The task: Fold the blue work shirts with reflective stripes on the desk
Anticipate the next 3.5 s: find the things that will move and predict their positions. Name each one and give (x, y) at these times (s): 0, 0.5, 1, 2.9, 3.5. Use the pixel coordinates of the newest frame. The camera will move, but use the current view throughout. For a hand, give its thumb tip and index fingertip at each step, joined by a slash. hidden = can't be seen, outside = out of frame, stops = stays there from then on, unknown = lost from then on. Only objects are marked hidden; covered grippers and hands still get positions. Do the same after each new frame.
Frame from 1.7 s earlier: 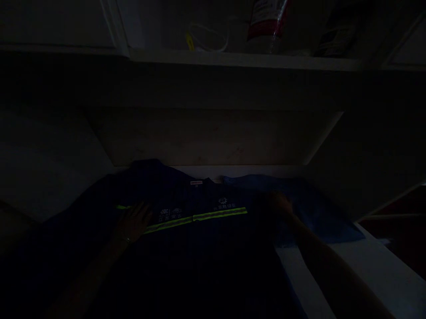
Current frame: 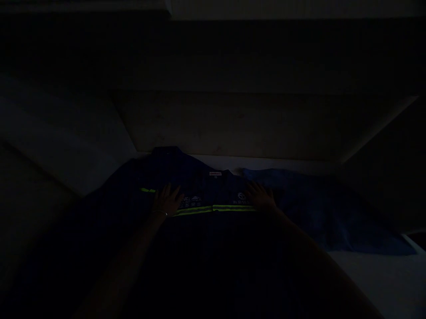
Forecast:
blue work shirt with thin reflective stripes: (213, 251) (214, 257) (212, 258) (217, 260) (214, 256)
left hand: (182, 197)/(180, 187) (135, 213)/(127, 208) (151, 204)/(151, 194) (188, 211)/(185, 200) (187, 211)/(185, 200)
right hand: (248, 195)/(243, 190) (306, 202)/(308, 199) (305, 211)/(303, 206) (302, 193)/(299, 187) (254, 195)/(255, 184)

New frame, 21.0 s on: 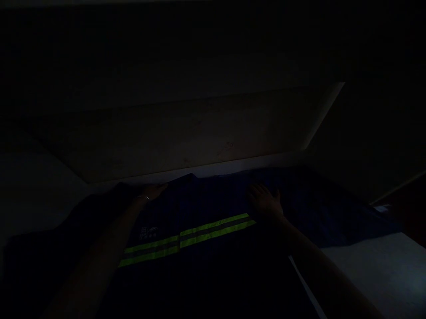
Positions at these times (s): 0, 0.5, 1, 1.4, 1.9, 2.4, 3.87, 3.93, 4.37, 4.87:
blue work shirt with wide reflective stripes: (190, 270) (187, 268) (183, 270) (184, 284) (188, 288) (181, 288) (183, 295) (184, 292) (186, 283) (188, 277)
left hand: (166, 185)/(163, 190) (169, 180)/(166, 177) (110, 233)/(114, 222) (106, 238)/(108, 228) (84, 254)/(90, 240) (49, 296)/(58, 290) (150, 258)/(152, 253) (151, 246)/(154, 241) (149, 232)/(145, 220) (148, 218)/(143, 209)

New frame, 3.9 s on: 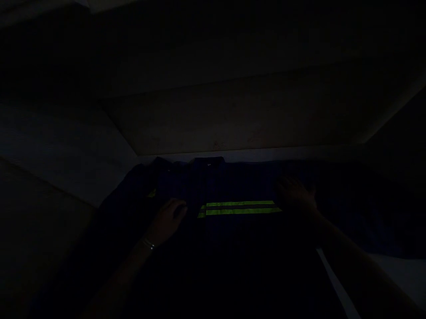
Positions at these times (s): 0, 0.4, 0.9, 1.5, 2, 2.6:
blue work shirt with wide reflective stripes: (209, 248) (210, 243) (211, 240) stops
left hand: (186, 207)/(188, 205) (182, 199)/(179, 190) (181, 189)/(177, 181) (182, 191)/(181, 183) unknown
right hand: (279, 186)/(276, 179) (280, 185)/(277, 179) (281, 187)/(276, 181) (299, 175)/(298, 171) unknown

